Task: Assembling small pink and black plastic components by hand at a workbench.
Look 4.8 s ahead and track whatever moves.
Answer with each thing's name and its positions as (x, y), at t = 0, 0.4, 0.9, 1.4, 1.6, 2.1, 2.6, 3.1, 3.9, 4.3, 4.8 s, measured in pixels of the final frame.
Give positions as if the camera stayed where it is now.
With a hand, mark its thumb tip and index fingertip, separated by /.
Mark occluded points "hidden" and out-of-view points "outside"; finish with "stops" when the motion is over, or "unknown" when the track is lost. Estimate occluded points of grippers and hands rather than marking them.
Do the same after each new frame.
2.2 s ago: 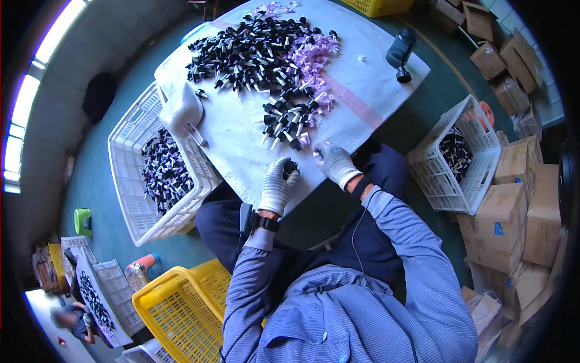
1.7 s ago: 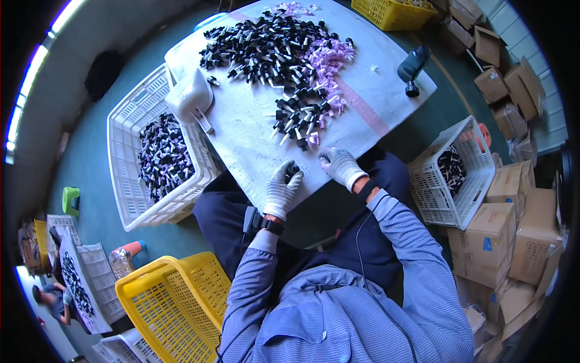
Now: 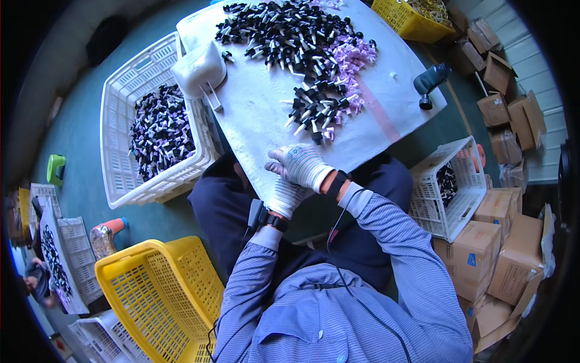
black pump body with white stem: (317, 136) (317, 136) (317, 136) (317, 136) (318, 135) (301, 154) (297, 157) stops
pink pump nozzle: (328, 134) (328, 134) (328, 134) (329, 131) (327, 131) (330, 145) (309, 150) (303, 150) (302, 153) (302, 154) hidden
left hand: (308, 180)/(308, 164) (315, 184)/(308, 163) (292, 159)/(287, 155) (280, 134)/(285, 120) (311, 143)/(321, 133) (307, 159)/(302, 148) (303, 163)/(300, 153) (302, 165)/(300, 152) stops
right hand: (269, 161)/(275, 157) (270, 161)/(277, 162) (295, 142)/(295, 140) (320, 139)/(321, 135) (322, 144)/(323, 136) (327, 144)/(329, 141) (317, 147)/(308, 144) (313, 147)/(303, 144) (308, 163)/(300, 147) (309, 165)/(300, 149) (297, 157)/(298, 147)

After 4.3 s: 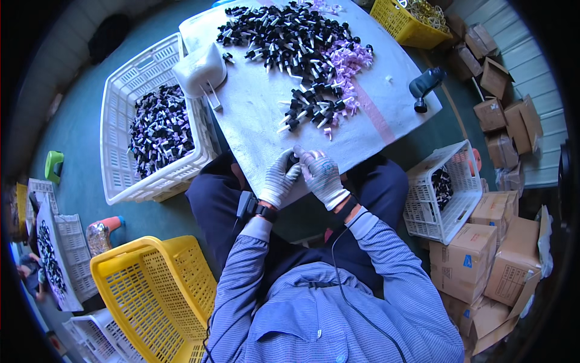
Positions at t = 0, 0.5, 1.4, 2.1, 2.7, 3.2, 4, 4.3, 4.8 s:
black pump body with white stem: (291, 123) (291, 123) (291, 123) (291, 123) (291, 123) (293, 126) (286, 148) stops
pink pump nozzle: (328, 132) (328, 132) (328, 132) (328, 132) (328, 132) (328, 130) (299, 137) (293, 139) (292, 142)
left hand: (300, 166)/(294, 151) (300, 168)/(296, 153) (301, 175)/(303, 160) (306, 177)/(306, 161) (183, 111)/(189, 111) (292, 134)/(290, 125) (296, 153)/(289, 145) stops
right hand: (304, 164)/(296, 147) (293, 156)/(294, 146) (265, 165)/(273, 166) (272, 163)/(277, 163) (312, 152)/(313, 151) (323, 132)/(329, 132) (305, 141)/(302, 134) (302, 144)/(297, 133) (301, 149)/(294, 138)

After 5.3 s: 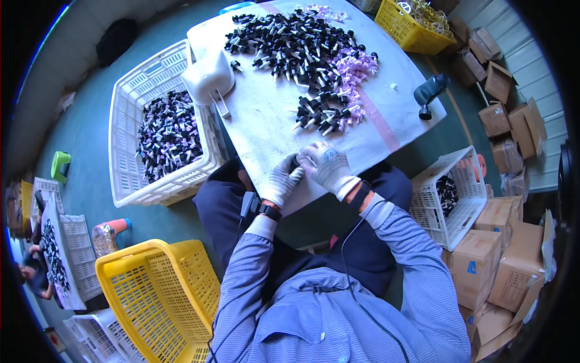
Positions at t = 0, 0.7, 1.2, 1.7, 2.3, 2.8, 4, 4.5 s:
black pump body with white stem: (295, 162) hidden hidden hidden hidden hidden (281, 154) hidden
left hand: (304, 167)/(298, 156) (303, 181)/(301, 163) (308, 184)/(308, 166) (309, 185)/(306, 164) (308, 177)/(303, 159) (300, 169)/(301, 155) (284, 155)/(280, 150) (256, 117)/(252, 110)
right hand: (303, 158)/(303, 151) (272, 169)/(277, 166) (275, 162)/(283, 165) (273, 165)/(283, 167) (270, 159)/(282, 163) (268, 160)/(280, 161) (317, 160)/(315, 157) (319, 169)/(318, 164)

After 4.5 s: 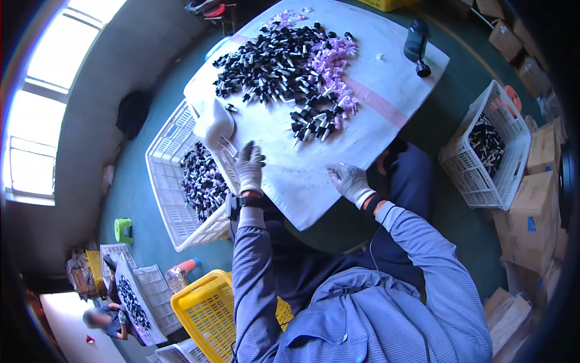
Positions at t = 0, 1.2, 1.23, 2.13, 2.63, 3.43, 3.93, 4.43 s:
pink pump nozzle: hidden (329, 133) (331, 133) (316, 170) (312, 173) (311, 170) (310, 176) (308, 177)
black pump body with white stem: hidden (320, 133) (320, 133) (304, 167) stops
left hand: (258, 148)/(254, 143) (312, 186)/(305, 178) (311, 186)/(304, 178) (311, 184)/(306, 176) (310, 182)/(305, 175) (315, 186)/(307, 176) stops
right hand: (331, 173)/(329, 169) (331, 134)/(334, 127) (330, 137)/(333, 129) (313, 167)/(319, 167) (319, 178)/(314, 173) (317, 171)/(311, 163) (319, 180)/(307, 170) (313, 184)/(308, 174)

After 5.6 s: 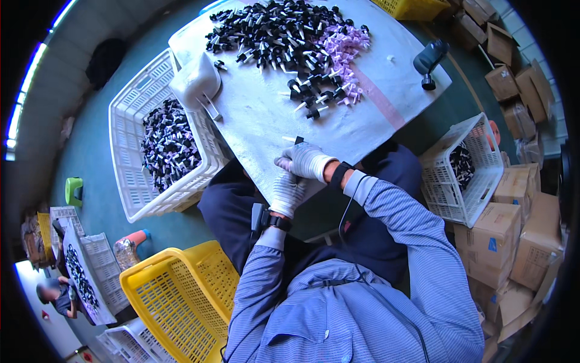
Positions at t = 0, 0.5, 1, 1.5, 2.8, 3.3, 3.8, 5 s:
right hand: (276, 163)/(288, 168) (280, 159)/(283, 159) (278, 156)/(288, 158) (282, 156)/(290, 160) (288, 155)/(291, 153) (287, 154)/(290, 154) (290, 152)/(294, 151) (293, 153)/(294, 152)

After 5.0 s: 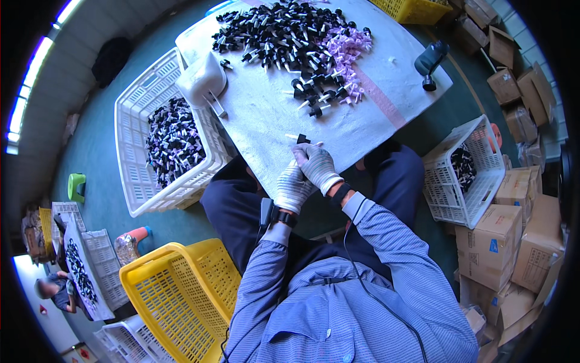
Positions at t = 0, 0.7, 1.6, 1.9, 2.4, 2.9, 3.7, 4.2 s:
left hand: (317, 175)/(311, 158) (318, 173)/(312, 156) (314, 168)/(307, 155) (315, 168)/(309, 157) (312, 168)/(307, 153) (310, 172)/(304, 159) (235, 137)/(242, 138) (270, 144)/(268, 139)
right hand: (296, 151)/(297, 149) (295, 148)/(297, 149) (288, 133)/(288, 151) (281, 138)/(285, 151) (272, 154)/(287, 160) (272, 155)/(287, 160) (303, 143)/(304, 146) (302, 154)/(304, 154)

